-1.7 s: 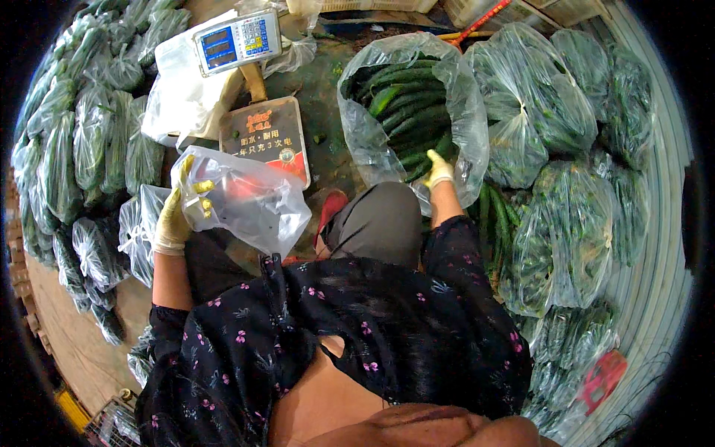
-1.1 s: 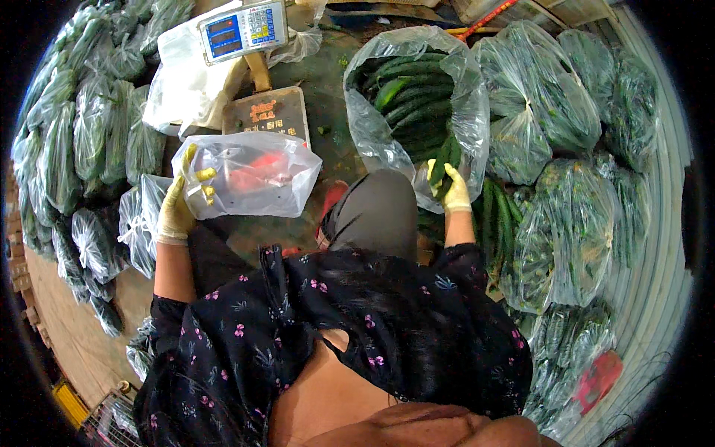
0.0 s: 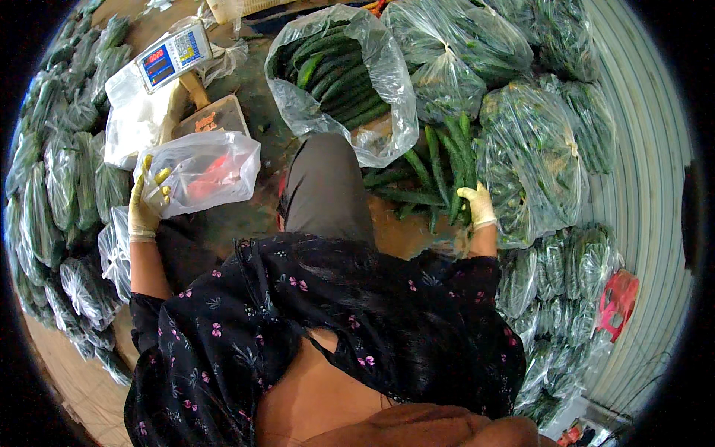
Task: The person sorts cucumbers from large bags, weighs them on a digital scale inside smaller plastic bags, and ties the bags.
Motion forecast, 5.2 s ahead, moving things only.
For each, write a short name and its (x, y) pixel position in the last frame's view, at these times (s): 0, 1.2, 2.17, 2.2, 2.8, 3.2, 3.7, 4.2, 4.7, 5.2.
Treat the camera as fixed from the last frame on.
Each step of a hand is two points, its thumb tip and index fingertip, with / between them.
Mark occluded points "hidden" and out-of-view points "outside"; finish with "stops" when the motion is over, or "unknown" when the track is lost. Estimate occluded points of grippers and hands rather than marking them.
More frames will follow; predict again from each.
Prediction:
small clear plastic bag: (204, 172) (201, 169) (197, 172) (197, 171) (198, 172) (201, 169) (201, 170) (201, 171) (179, 185) (210, 188)
pair of green cucumbers: (363, 112) (363, 112) (368, 111) (368, 111) (414, 114) (450, 141) (473, 159) (456, 173) hidden hidden
single green cucumber: hidden hidden hidden hidden hidden hidden (480, 158) (448, 139) (277, 120) (245, 161)
left hand: (139, 175)/(149, 158) (138, 181)/(150, 164) (135, 189)/(146, 171) (136, 188)/(147, 171) (139, 181)/(150, 162) (146, 173)/(154, 155) (144, 170)/(153, 156) (147, 174)/(157, 155) (207, 156)/(214, 137) (216, 169)/(220, 166)
right hand: (459, 191)/(460, 177) (320, 158)/(319, 155) (344, 146)/(336, 135) (346, 147)/(336, 134) (467, 150)/(472, 127) (492, 194)/(502, 172) (497, 205)/(504, 195) (493, 185)/(492, 168) (367, 112)/(351, 85) (318, 133)/(301, 115)

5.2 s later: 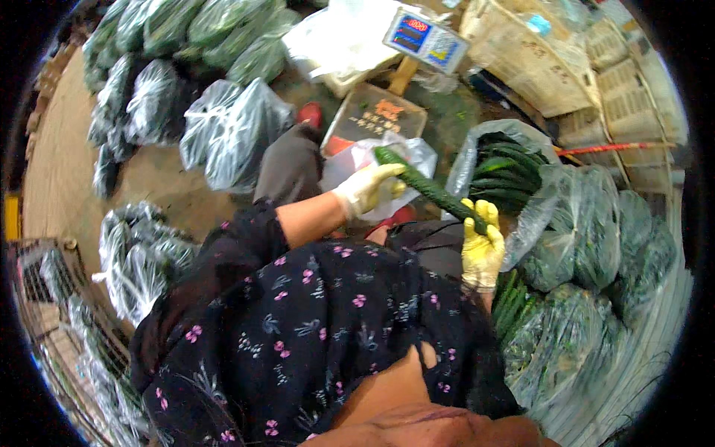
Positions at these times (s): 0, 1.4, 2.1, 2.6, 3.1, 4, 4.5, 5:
small clear plastic bag: (380, 173) (386, 177) (399, 181) (400, 186) (395, 188) (403, 195) (371, 175) (384, 165)
pair of green cucumbers: hidden hidden (495, 203) (500, 201) (522, 240) (523, 256) (434, 176) (452, 173)
left hand: (401, 167)/(403, 168) (374, 142)/(393, 157) (370, 144)/(385, 159) (378, 148)/(386, 162) (372, 146)/(381, 158) (407, 151)/(423, 162) (433, 165)/(452, 142) (415, 137)/(419, 144)
right hand: (492, 229)/(494, 206) (604, 68)/(614, 59) (481, 197)/(497, 209) (487, 191)/(508, 207) (525, 264)/(515, 244) (522, 312)/(503, 265) (458, 243)/(459, 200) (442, 213)/(425, 182)

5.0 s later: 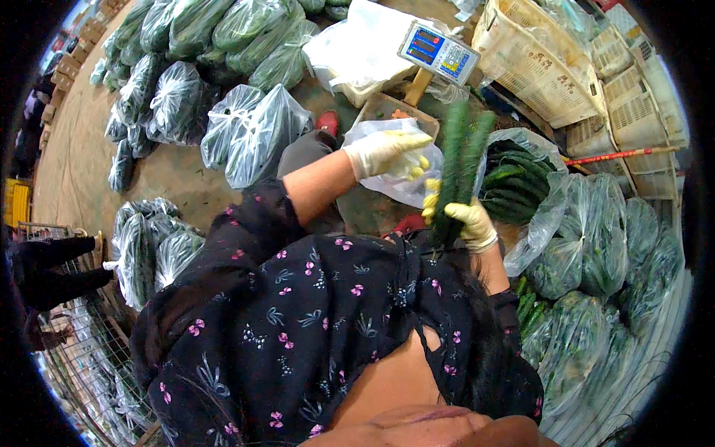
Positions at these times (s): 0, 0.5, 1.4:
small clear plastic bag: (397, 165) (399, 133) (421, 150)
pair of green cucumbers: (460, 173) (386, 147) (413, 150)
left hand: (426, 139)/(431, 147) (341, 42)/(377, 64) (380, 98)/(395, 110)
right hand: (451, 210)/(435, 183) (405, 168)/(401, 151) (546, 180)/(533, 202)

